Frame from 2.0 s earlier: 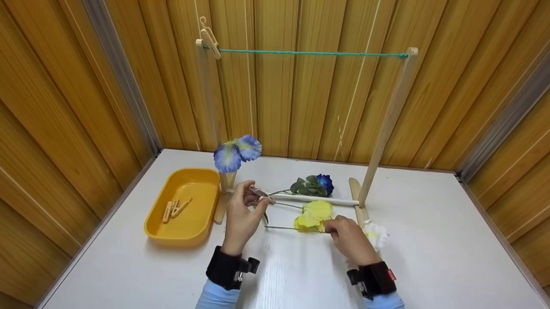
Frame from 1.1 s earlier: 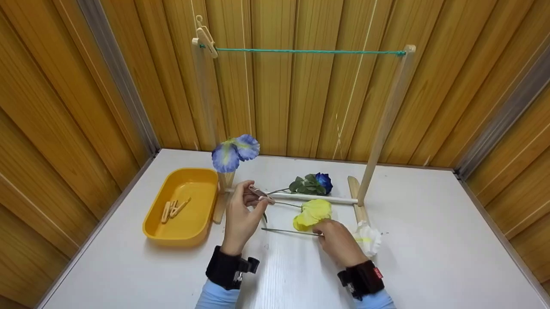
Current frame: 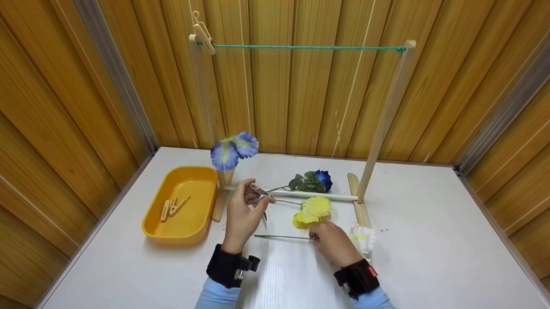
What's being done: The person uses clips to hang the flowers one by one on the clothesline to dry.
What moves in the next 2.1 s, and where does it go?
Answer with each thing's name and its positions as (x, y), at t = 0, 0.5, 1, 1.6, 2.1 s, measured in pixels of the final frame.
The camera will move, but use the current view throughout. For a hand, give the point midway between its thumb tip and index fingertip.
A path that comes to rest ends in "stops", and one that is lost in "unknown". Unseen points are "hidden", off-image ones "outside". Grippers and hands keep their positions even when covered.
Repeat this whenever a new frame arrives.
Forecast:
white artificial flower: (362, 239) (362, 240) (365, 241) (330, 242) (327, 225)
pink clothespin: (260, 193) (259, 192) (250, 188) (255, 172) (259, 149)
left hand: (267, 191) (265, 190) (254, 186) (258, 171) (265, 147)
right hand: (317, 243) (315, 238) (318, 224) (320, 203) (317, 185)

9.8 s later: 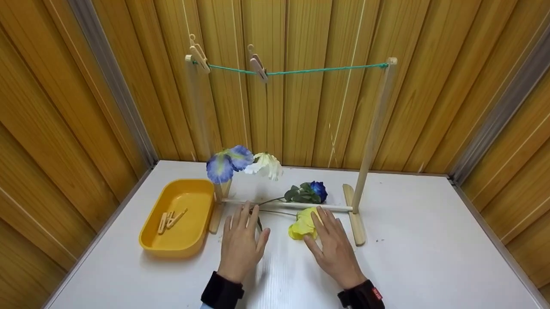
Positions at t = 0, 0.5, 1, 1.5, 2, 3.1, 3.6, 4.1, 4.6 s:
left hand: (266, 220) (258, 220) (246, 217) (230, 207) (208, 202) (194, 214) unknown
right hand: (314, 227) (296, 228) (276, 220) (260, 212) (246, 206) (239, 210) (240, 210) (244, 211) (255, 210)

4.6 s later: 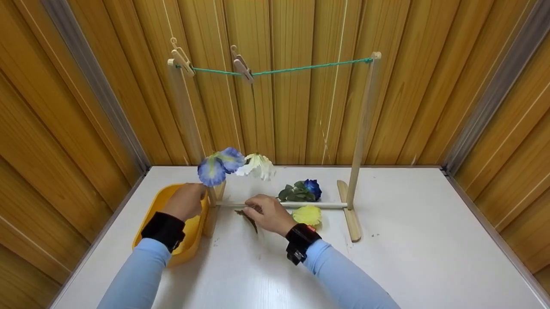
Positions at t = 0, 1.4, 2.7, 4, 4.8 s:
yellow artificial flower: (307, 218) (307, 218) (307, 218) (304, 219) (320, 223)
beige clothespin: hidden (268, 221) (272, 224) (259, 223) (257, 222)
left hand: (207, 206) (265, 220) (281, 228) (269, 227) (267, 226)
right hand: (248, 212) (281, 225) (283, 231) (290, 219) (303, 214)

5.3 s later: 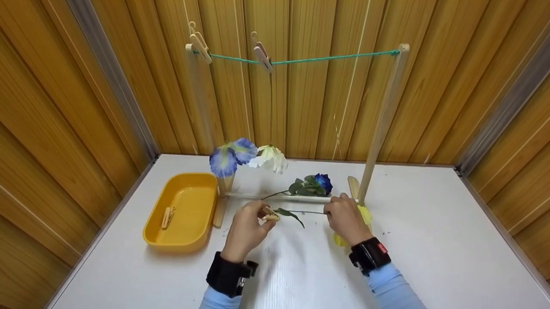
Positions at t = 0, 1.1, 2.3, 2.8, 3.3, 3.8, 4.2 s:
yellow artificial flower: (354, 225) (361, 232) (361, 232) (357, 229) (341, 228) (330, 224) hidden
beige clothespin: (271, 215) (270, 215) (271, 214) (270, 214) (270, 209) (279, 188) hidden
left hand: (278, 219) (277, 220) (278, 220) (278, 218) (279, 211) (286, 189) unknown
right hand: (332, 216) (330, 228) (309, 229) (306, 214) (311, 196) (320, 185) unknown

